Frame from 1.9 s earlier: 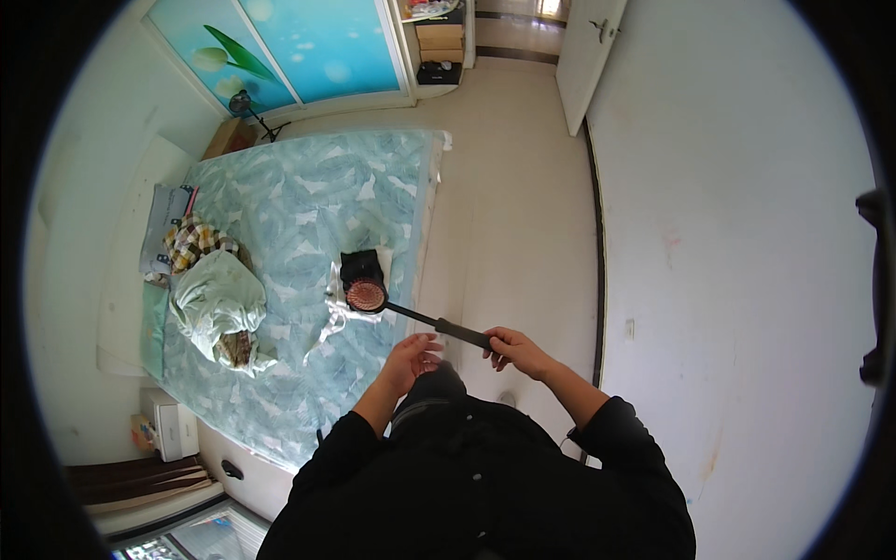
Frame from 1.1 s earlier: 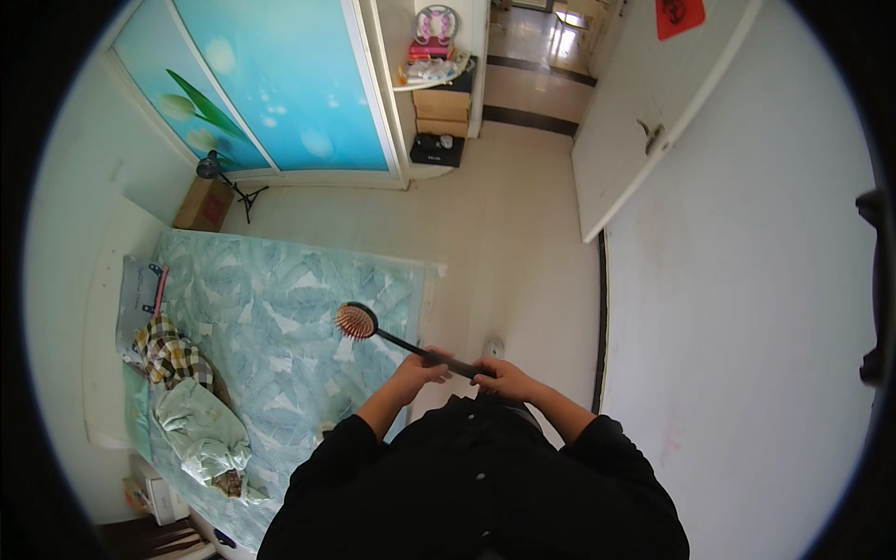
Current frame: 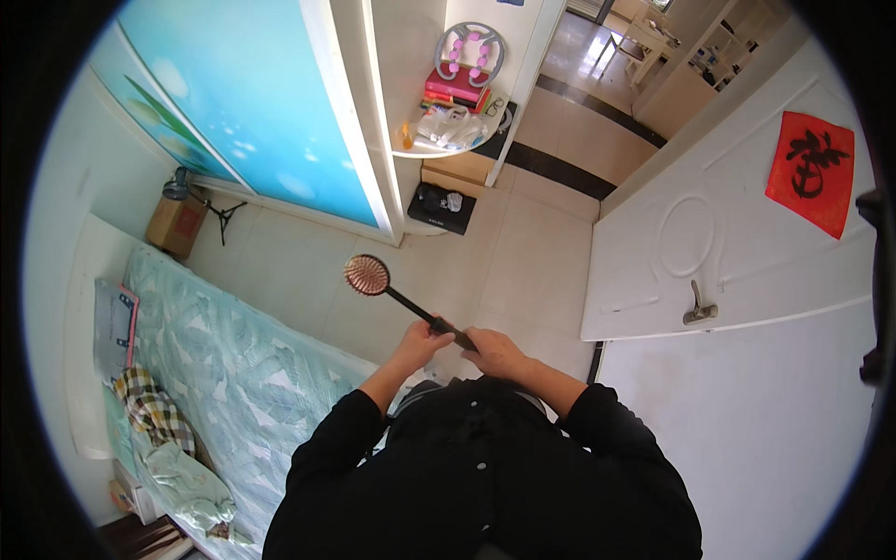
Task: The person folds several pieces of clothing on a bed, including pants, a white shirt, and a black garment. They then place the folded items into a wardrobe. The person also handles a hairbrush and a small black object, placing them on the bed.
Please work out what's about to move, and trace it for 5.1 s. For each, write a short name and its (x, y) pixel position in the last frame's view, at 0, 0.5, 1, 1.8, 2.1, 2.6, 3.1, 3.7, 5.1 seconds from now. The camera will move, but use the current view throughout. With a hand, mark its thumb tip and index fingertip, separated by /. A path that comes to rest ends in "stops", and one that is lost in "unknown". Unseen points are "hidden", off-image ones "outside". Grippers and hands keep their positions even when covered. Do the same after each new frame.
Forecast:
long-handled black hairbrush: (407, 302) (454, 171) (452, 114) (463, 113) (463, 113) (463, 113) hidden hidden hidden
left hand: (453, 336)/(452, 329) (452, 251)/(445, 252) (408, 351)/(406, 360) (437, 369)/(437, 379) (453, 423)/(453, 430) (498, 481)/(503, 478) (517, 503)/(521, 499) (494, 559)/(500, 556) outside
right hand: (465, 354)/(467, 340) (497, 220)/(498, 211) (491, 140)/(491, 137) (488, 172)/(486, 160) (474, 269)/(464, 259) (407, 332)/(401, 323) (358, 441)/(351, 435) (358, 488)/(351, 480) outside

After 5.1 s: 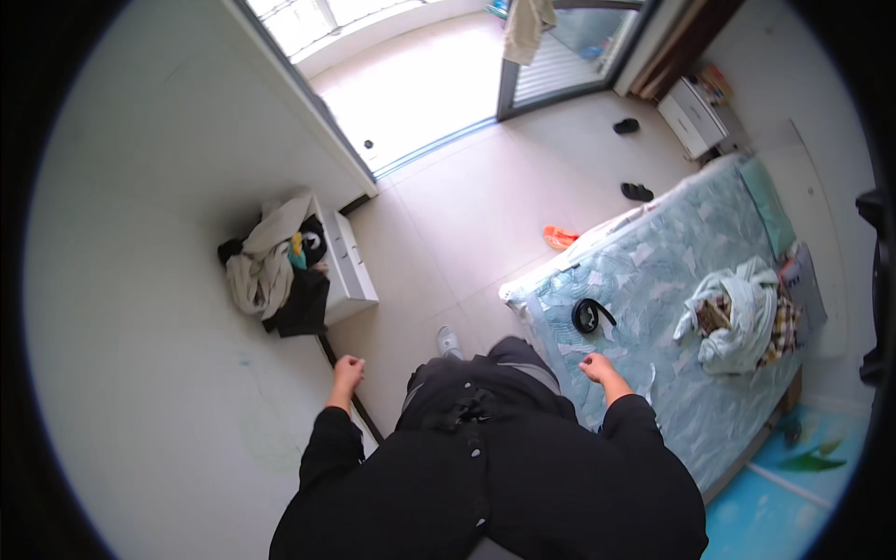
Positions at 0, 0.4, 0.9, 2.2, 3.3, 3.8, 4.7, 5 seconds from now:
light beige pants: (266, 252) (266, 252) (266, 252) (263, 253) (268, 112) (377, 120) (406, 109) (397, 116)
left hand: (365, 363)/(362, 367) (371, 271)/(368, 276) (340, 271)/(336, 277) (240, 297)/(239, 302) (150, 110)/(169, 78) (283, 95)/(295, 93) (365, 67)/(358, 58) (344, 53)/(339, 42)
right hand: (578, 364)/(584, 362) (558, 310)/(565, 310) (548, 193)/(552, 194) (498, 204)/(507, 202) (361, 128)/(379, 82) (430, 26)/(431, 16) (444, 109)/(458, 92) (466, 148)/(475, 134)

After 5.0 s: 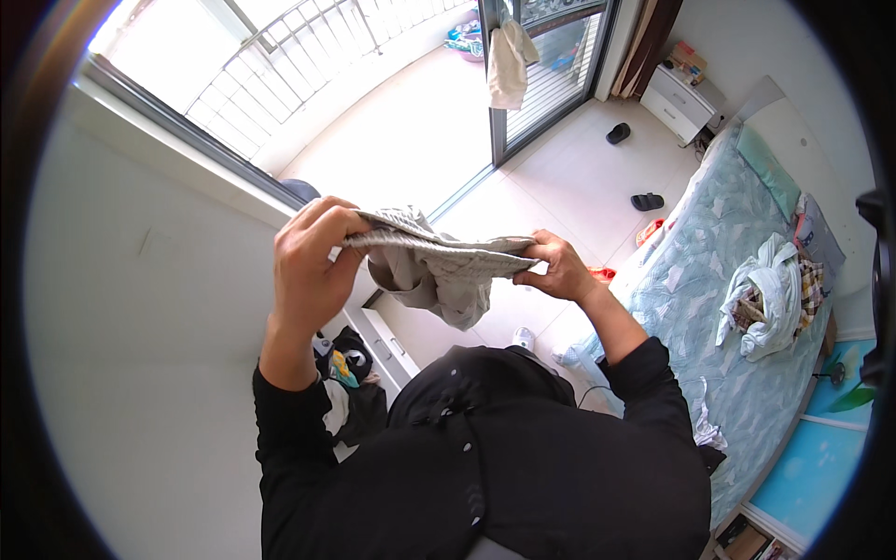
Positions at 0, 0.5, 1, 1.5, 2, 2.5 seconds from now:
light beige pants: (441, 273) (436, 231) (385, 302) (458, 264) (423, 205) (384, 178)
left hand: (366, 236)/(357, 230) (327, 205)/(316, 203) (246, 276)/(216, 271) (428, 141)/(422, 126) (359, 141)/(345, 127) (245, 147)/(233, 136)
right hand: (516, 277)/(520, 257) (539, 171)/(567, 158) (666, 302)/(716, 262) (443, 89)/(424, 49) (544, 220)/(532, 234) (521, 169)/(499, 171)

